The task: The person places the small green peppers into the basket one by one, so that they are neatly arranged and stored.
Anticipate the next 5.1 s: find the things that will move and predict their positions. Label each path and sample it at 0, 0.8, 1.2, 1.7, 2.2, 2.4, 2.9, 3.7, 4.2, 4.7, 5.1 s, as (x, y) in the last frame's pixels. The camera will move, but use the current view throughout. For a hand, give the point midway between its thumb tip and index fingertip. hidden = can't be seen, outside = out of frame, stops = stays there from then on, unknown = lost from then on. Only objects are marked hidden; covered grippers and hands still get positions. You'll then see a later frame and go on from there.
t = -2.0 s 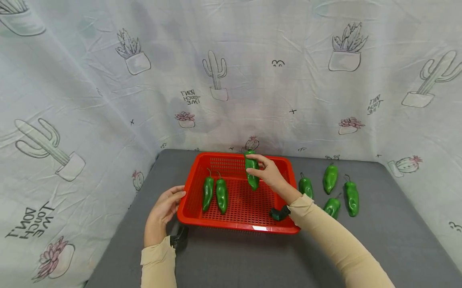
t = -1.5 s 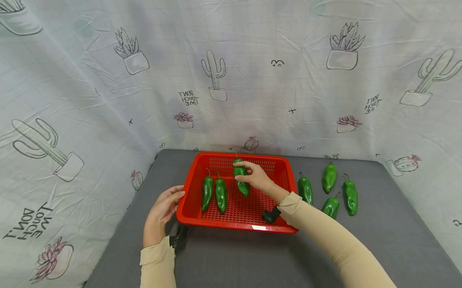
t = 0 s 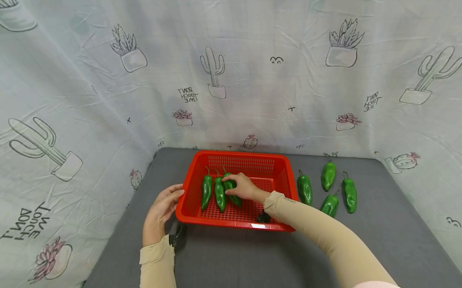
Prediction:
right hand: (221, 188) (220, 189) (220, 191) (219, 189) (219, 187) (219, 187) (224, 176) (244, 158) (272, 152) (309, 157) (334, 164)

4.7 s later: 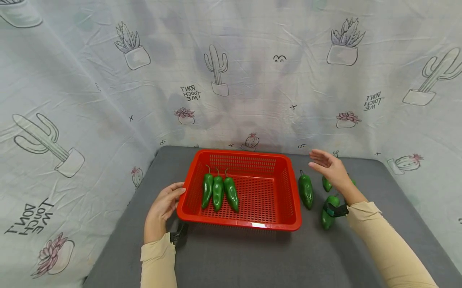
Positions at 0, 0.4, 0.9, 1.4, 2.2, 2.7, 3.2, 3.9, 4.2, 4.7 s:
small green pepper: (352, 182) (352, 182) (352, 182) (350, 195) (346, 192) (348, 190) (347, 180) (328, 169) (319, 169) (299, 164)
right hand: (310, 157) (335, 165) (352, 179) (350, 190) (343, 189) (345, 187) (346, 176) (327, 168) (318, 168) (299, 164)

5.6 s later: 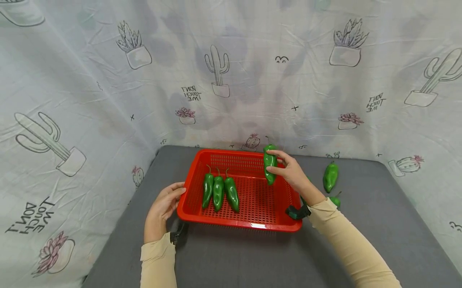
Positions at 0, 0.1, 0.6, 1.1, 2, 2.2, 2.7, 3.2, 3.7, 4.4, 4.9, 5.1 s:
small green pepper: (270, 164) (268, 164) (256, 167) (250, 171) (243, 184) (242, 186) (243, 189) (244, 193) stops
right hand: (266, 160) (264, 161) (251, 164) (244, 167) (236, 183) (235, 186) (235, 189) (235, 193) (235, 194) (234, 190) (236, 182) (241, 176)

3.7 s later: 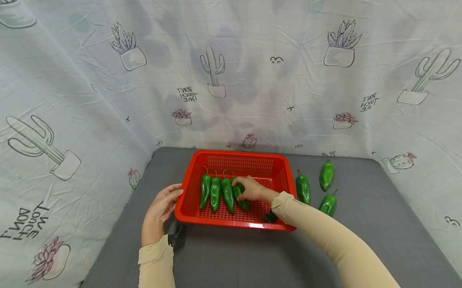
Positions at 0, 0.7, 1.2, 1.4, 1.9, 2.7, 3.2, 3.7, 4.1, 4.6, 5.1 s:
right hand: (232, 194) (231, 191) (233, 183) (238, 176) (255, 159) (314, 156) (333, 182) (331, 204) (324, 206) stops

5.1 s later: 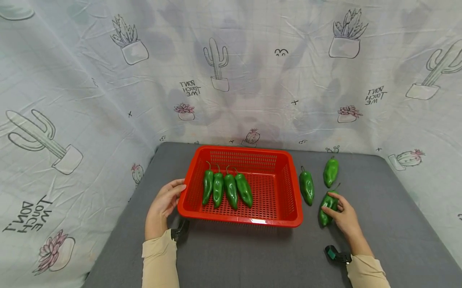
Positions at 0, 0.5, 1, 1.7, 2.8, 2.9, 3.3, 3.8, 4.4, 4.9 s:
small green pepper: (328, 208) (332, 205) (328, 193) (310, 171) (262, 164) (261, 165) (257, 169) (255, 178) (256, 183) (256, 187)
right hand: (326, 201) (331, 194) (328, 184) (309, 163) (259, 157) (257, 158) (251, 164) (248, 172) (248, 178) (247, 182)

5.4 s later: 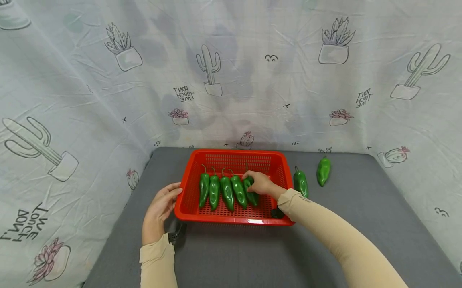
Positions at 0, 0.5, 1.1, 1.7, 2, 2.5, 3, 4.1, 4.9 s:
right hand: (243, 186) (242, 188) (241, 188) (241, 186) (243, 180) (256, 161) (269, 152) (318, 153) (327, 163)

